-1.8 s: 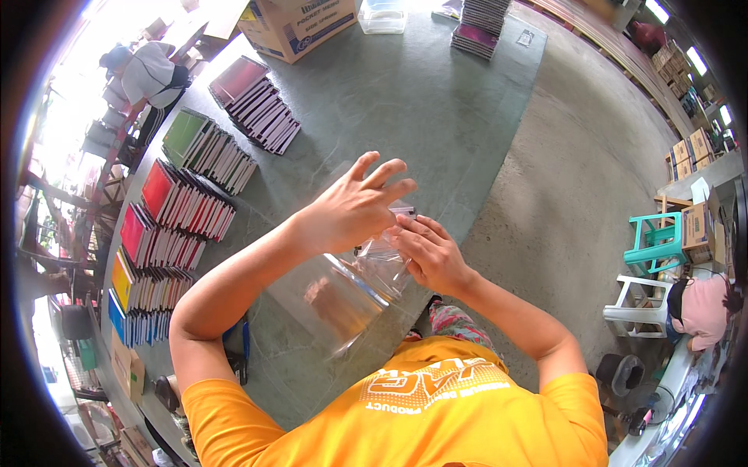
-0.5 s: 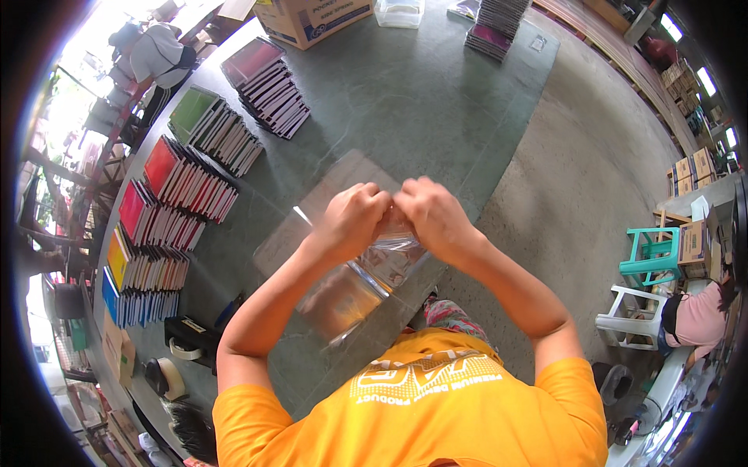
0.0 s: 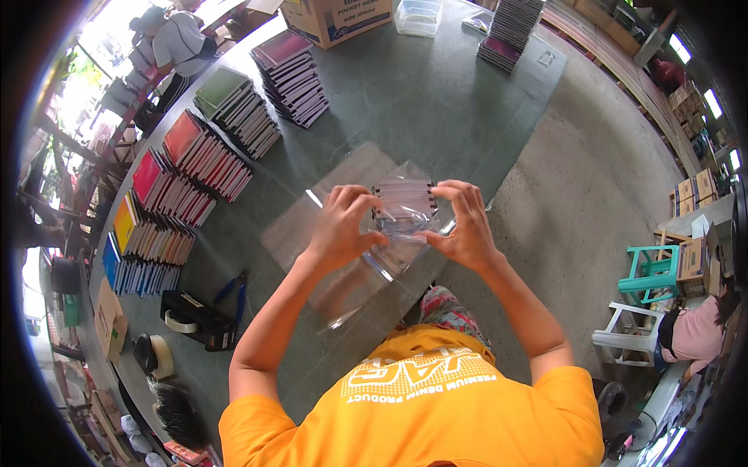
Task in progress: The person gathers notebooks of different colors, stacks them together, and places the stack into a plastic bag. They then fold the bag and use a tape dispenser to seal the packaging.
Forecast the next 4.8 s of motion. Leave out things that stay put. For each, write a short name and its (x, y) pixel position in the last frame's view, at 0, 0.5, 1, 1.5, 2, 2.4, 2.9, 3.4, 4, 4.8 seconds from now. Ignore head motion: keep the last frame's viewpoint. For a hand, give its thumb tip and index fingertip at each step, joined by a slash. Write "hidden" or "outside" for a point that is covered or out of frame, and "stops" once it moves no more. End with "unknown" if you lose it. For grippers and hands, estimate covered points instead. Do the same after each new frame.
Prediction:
plastic-wrapped bundle of notebooks: (404, 210) (400, 208) (406, 204) (403, 208) (389, 205) (399, 219) (402, 222) (395, 213) (394, 214) (394, 222)
left hand: (384, 239)/(381, 194) (381, 236)/(384, 205) (386, 219)/(390, 195) (388, 208)/(391, 197) (394, 238)/(396, 224) (252, 270)/(243, 264) (213, 336)/(225, 340) (356, 241)/(368, 248) (412, 248)/(405, 262) outside/(563, 459)
right hand: (421, 229)/(428, 189) (417, 232)/(414, 211) (415, 215)/(420, 185) (411, 201)/(404, 190) (407, 219)/(395, 202) (420, 211)/(406, 199) (423, 205)/(406, 191) (406, 221)/(404, 182) (392, 206)/(379, 176) (391, 219)/(368, 171)

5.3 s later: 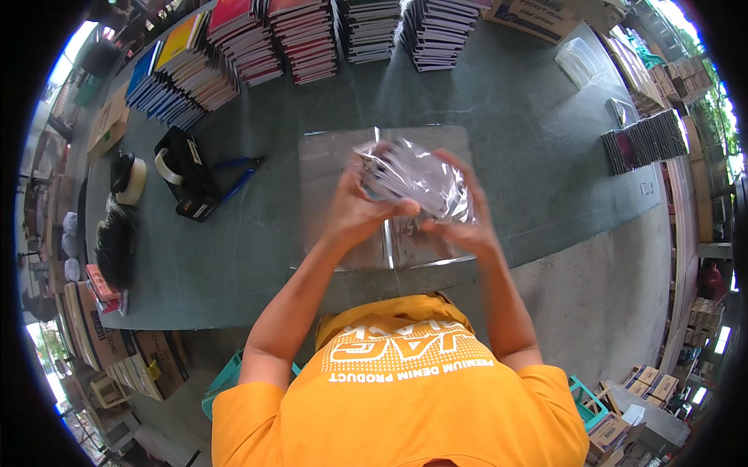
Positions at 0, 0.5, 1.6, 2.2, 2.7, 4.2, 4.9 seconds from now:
plastic-wrapped bundle of notebooks: (415, 181) (409, 173) (392, 181) (398, 178) stops
left hand: (418, 210)/(382, 150) (377, 139)/(396, 154) (375, 248)/(416, 243) (365, 183)/(379, 175) (389, 186)/(392, 182) (393, 183)/(387, 134) (379, 202)/(388, 188)
right hand: (430, 221)/(446, 155) (427, 145)/(405, 152) (413, 211)/(406, 184) (417, 218)/(417, 194) (408, 218)/(399, 189) (402, 179)/(417, 161) (421, 211)/(407, 179)

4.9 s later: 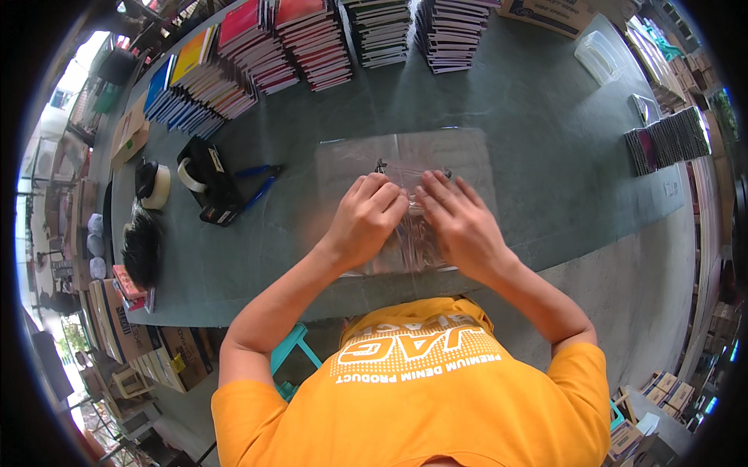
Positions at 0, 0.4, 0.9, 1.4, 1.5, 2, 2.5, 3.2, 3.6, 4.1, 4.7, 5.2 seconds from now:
plastic-wrapped bundle of notebooks: (413, 187) (401, 188) (386, 194) (401, 194) (398, 193) (408, 182) (580, 188) (640, 141) (660, 149) stops
stack of assorted-color spiral notebooks: hidden hidden hidden hidden hidden hidden hidden hidden hidden (170, 90) (220, 134) (249, 123)
left hand: (394, 209)/(401, 196) (351, 201)/(344, 187) (204, 189)/(210, 198) (324, 207)/(333, 217) (393, 202)/(394, 217) (394, 202)/(366, 173) (547, 271)/(569, 253) (541, 226)/(544, 217) (335, 116)/(330, 94) (184, 113)/(179, 110) (191, 116)/(187, 107) (235, 124)/(225, 102)
right hand: (435, 218)/(420, 187) (436, 197)/(409, 178) (434, 189)/(407, 174) (427, 193)/(402, 163) (426, 197)/(398, 168) (411, 174)/(419, 154) (553, 209)/(583, 179) (632, 154)/(648, 137) (618, 151)/(634, 135) (271, 85)/(259, 102) (249, 82)/(230, 113) (260, 105)/(255, 110)

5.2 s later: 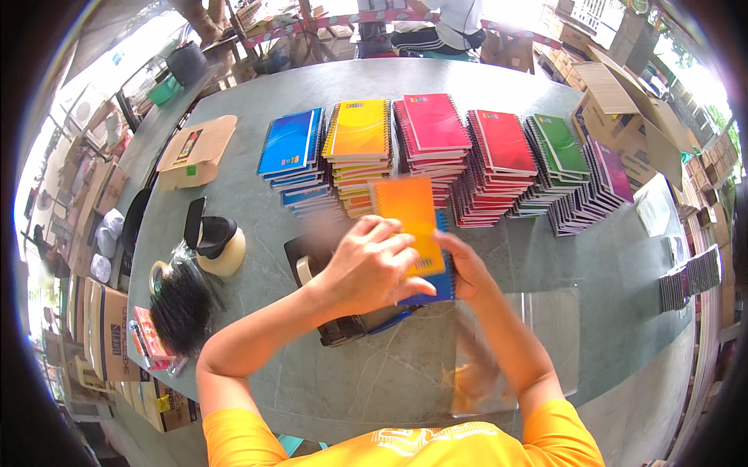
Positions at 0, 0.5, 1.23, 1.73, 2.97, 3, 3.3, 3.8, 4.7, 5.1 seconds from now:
stack of assorted-color spiral notebooks: (421, 257) (459, 265) (487, 311) (546, 327) (584, 288) (579, 293) (574, 281) (582, 310) (549, 360) (536, 365)
left hand: (417, 259)/(408, 226) (454, 250)/(439, 227) (466, 248)/(498, 251) (535, 264)/(556, 261) (585, 302)/(592, 281) (584, 273)/(590, 247) (565, 202)/(561, 187) (610, 203)/(608, 202) (531, 389)/(531, 341) (507, 383)/(511, 334)
right hand: (432, 238)/(412, 235) (498, 227)/(457, 238) (504, 294)/(474, 293) (576, 283)/(537, 284) (598, 275)/(574, 270) (591, 278)/(568, 273) (587, 271)/(567, 269) (604, 295)/(577, 294) (587, 346)/(551, 319) (530, 393)/(556, 332)

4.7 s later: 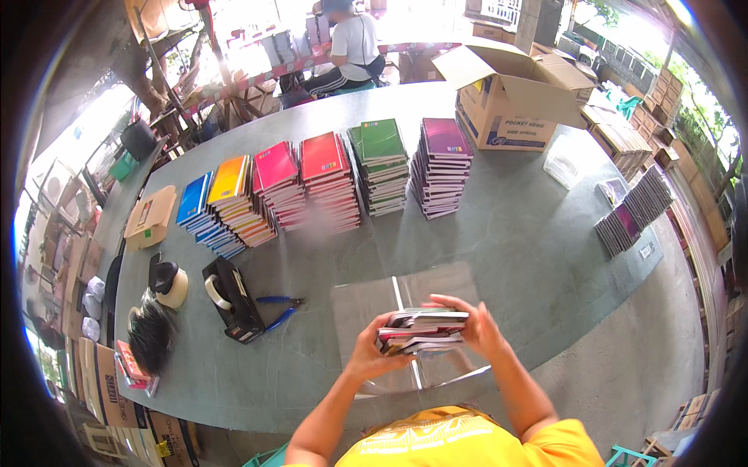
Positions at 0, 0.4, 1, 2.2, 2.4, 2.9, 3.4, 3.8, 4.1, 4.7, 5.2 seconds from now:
stack of assorted-color spiral notebooks: (422, 332) (423, 342) (420, 347) (421, 324) (419, 327) stops
left hand: (415, 364)/(401, 317) (411, 367)/(392, 316) (412, 363)/(402, 332) (428, 363)/(412, 328) (430, 359)/(417, 332) (417, 340)/(409, 339) (475, 366)/(468, 365) (475, 362)/(466, 361) (472, 362)/(466, 360) (456, 375)/(455, 370) (405, 302)/(392, 292)
right hand: (463, 312)/(430, 295) (419, 370)/(438, 307) (420, 377)/(430, 322) (420, 351)/(434, 323) (419, 332)/(441, 338) (416, 331)/(447, 340) (474, 300)/(478, 325) (485, 356)/(490, 347) (481, 349)/(483, 345) (466, 318)/(469, 327) (427, 335)/(437, 336)

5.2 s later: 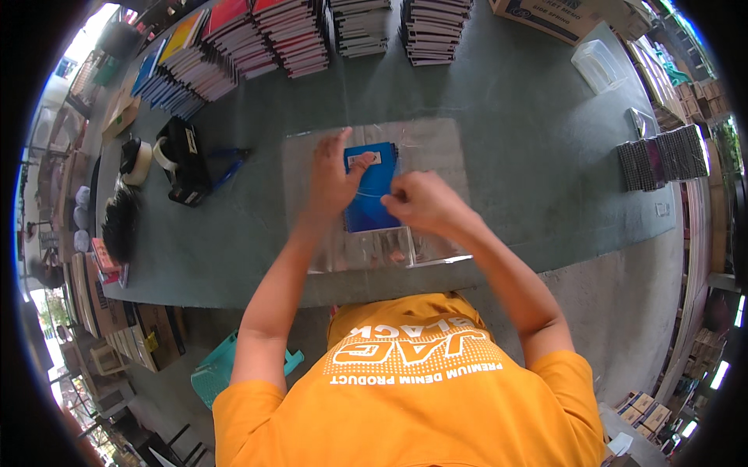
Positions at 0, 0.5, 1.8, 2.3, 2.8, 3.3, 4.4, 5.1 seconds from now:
clear plastic wrapping sheet: (356, 196) (362, 194) (382, 191) (383, 187) (385, 187) (384, 188) (366, 195) (362, 193)
left hand: (367, 154)/(354, 140) (412, 145)/(413, 119) (354, 165)/(355, 148) (360, 161)/(358, 148) (359, 157)/(360, 146) (359, 158)/(358, 147) (336, 181)/(329, 166) (339, 204)/(336, 192)
right hand: (387, 199)/(402, 202) (373, 210)/(380, 207) (378, 210)/(392, 194) (373, 213)/(393, 192) (373, 212)/(395, 191) (374, 215)/(395, 190) (395, 222)/(386, 201) (389, 220)/(383, 200)

